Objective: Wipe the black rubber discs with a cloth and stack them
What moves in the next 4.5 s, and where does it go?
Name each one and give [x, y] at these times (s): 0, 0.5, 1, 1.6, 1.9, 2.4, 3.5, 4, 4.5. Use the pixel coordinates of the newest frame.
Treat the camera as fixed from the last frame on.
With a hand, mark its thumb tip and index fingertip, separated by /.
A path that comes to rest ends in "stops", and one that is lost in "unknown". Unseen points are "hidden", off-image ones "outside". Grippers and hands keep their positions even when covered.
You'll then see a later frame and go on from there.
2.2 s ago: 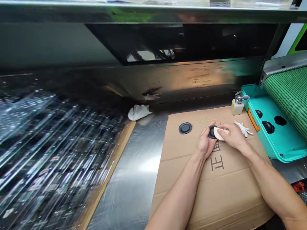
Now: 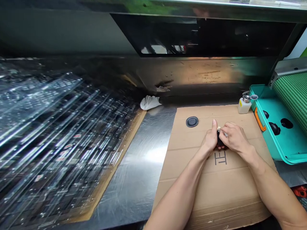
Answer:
black rubber disc: [220, 138] [211, 131] [211, 131] [219, 141] [221, 142] [221, 140] [189, 162] hidden hidden
round cream wiping pad: [225, 136] [225, 136] [225, 136] hidden hidden hidden [225, 131] [219, 127] [219, 125]
small white cloth: [220, 129] [238, 123] [233, 122] [219, 129] [222, 130] [223, 131] [247, 137] stops
left hand: [215, 120]/[225, 137] [201, 123]/[218, 125] [205, 123]/[219, 126] [216, 120]/[223, 138] [220, 121]/[224, 140] [215, 119]/[226, 138] [197, 165]/[194, 154] outside outside
right hand: [222, 131]/[222, 135] [237, 123]/[238, 125] [232, 122]/[232, 123] [222, 132]/[222, 136] [224, 134]/[224, 138] [229, 132]/[229, 137] [223, 135]/[223, 132] [213, 137]/[214, 134] [218, 134]/[217, 130]

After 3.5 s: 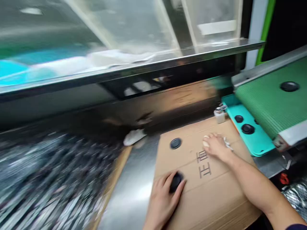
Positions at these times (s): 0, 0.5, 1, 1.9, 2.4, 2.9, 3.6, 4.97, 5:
black rubber disc: [176, 182] hidden hidden hidden hidden [166, 186] stops
black rubber disc: [289, 86] [289, 86] [253, 100] [196, 142] [193, 142] [196, 141] [196, 145] [196, 151] [197, 151]
round cream wiping pad: [206, 142] [201, 140] [200, 138] [198, 134] [197, 132] [198, 147] [198, 142] hidden hidden
small white cloth: [227, 144] [227, 144] [227, 144] [227, 144] [227, 144] [227, 144] [227, 144] [194, 146] [194, 146]
left hand: [185, 183]/[181, 172] [261, 109]/[258, 101] [255, 101]/[252, 93] [192, 138]/[194, 136] [188, 136]/[193, 135] [191, 137]/[197, 136] [193, 140]/[198, 139] [187, 137]/[201, 146] [188, 137]/[201, 146]
right hand: [205, 146]/[206, 143] [198, 151]/[198, 148] [202, 147]/[201, 143] [199, 139]/[195, 133] [196, 141]/[195, 133] [194, 143]/[196, 140] [197, 140]/[201, 135] [198, 145]/[200, 145] [199, 144]/[200, 145]

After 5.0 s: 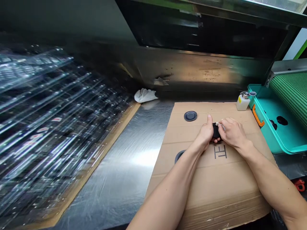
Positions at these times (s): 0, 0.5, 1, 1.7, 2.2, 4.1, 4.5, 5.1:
black rubber disc: [215, 131] [215, 127] [215, 121] [204, 122] [207, 124] hidden [189, 115] [189, 115]
black rubber disc: hidden hidden hidden hidden hidden outside [270, 100] [214, 121]
round cream wiping pad: hidden hidden hidden [227, 127] [227, 127] [227, 127] [227, 127] [213, 123]
small white cloth: [217, 124] [224, 125] [233, 129] [235, 128] [230, 125] hidden hidden [255, 125]
left hand: [211, 113]/[221, 128] [213, 113]/[221, 121] [228, 125]/[213, 107] [197, 114]/[211, 116] [201, 117]/[213, 120] outside [260, 90]/[254, 92] [207, 112]/[217, 114]
right hand: [220, 125]/[220, 126] [226, 121]/[225, 123] [226, 118]/[227, 124] [227, 118]/[229, 123] [227, 118]/[228, 121] unknown

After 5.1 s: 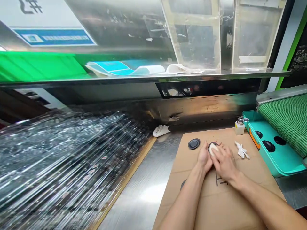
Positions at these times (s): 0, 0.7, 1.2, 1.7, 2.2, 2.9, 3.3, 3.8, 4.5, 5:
black rubber disc: [212, 148] [210, 146] [217, 152] [218, 151] [215, 152] [217, 149] [217, 149] [219, 150] [211, 147] [215, 148]
round cream wiping pad: [213, 149] [220, 146] [222, 150] [221, 146] [217, 151] [224, 150] [222, 155] [223, 146] [221, 148] [222, 157]
small white cloth: [241, 151] [241, 151] [241, 151] [241, 151] [241, 151] [241, 151] [241, 151] [241, 151] [241, 151] [221, 145]
left hand: [207, 140]/[215, 141] [205, 140]/[211, 139] [213, 145]/[218, 144] [215, 144]/[221, 144] [213, 145]/[220, 143] [215, 142]/[220, 143] [215, 143]/[220, 143] [215, 144]/[220, 143] [206, 142]/[212, 141] [211, 140]/[215, 139]
right hand: [214, 154]/[211, 148] [219, 150]/[219, 138] [222, 155]/[218, 149] [219, 145]/[218, 141] [218, 148]/[218, 143] [223, 148]/[223, 148] [220, 152]/[222, 151] [223, 145]/[225, 144] [224, 141]/[226, 145] [223, 144]/[222, 142]

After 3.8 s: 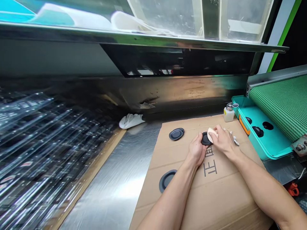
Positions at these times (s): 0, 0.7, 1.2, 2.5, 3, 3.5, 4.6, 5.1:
black rubber disc: [207, 139] [198, 137] [202, 137] hidden hidden [198, 136] [207, 144] [209, 148]
round cream wiping pad: [212, 135] [210, 137] [213, 146] stops
small white cloth: [234, 139] [234, 139] [208, 135] hidden hidden [213, 132] hidden hidden
left hand: [202, 133]/[208, 132] [191, 131]/[198, 130] [196, 129]/[201, 128] unknown

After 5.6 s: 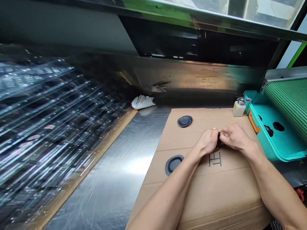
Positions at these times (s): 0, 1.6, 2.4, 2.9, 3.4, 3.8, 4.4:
black rubber disc: [218, 139] [161, 170] hidden hidden hidden hidden [171, 172]
black rubber disc: [268, 130] [268, 130] [268, 130] [244, 135] [215, 140] [203, 131] [212, 133]
small white cloth: [220, 133] [228, 130] [238, 140] [238, 140] [238, 140] [233, 133] [229, 125]
left hand: [219, 133]/[219, 143] [174, 163]/[172, 165] unknown
right hand: [222, 135]/[224, 141] [227, 130]/[226, 131] [215, 136]/[215, 132] unknown

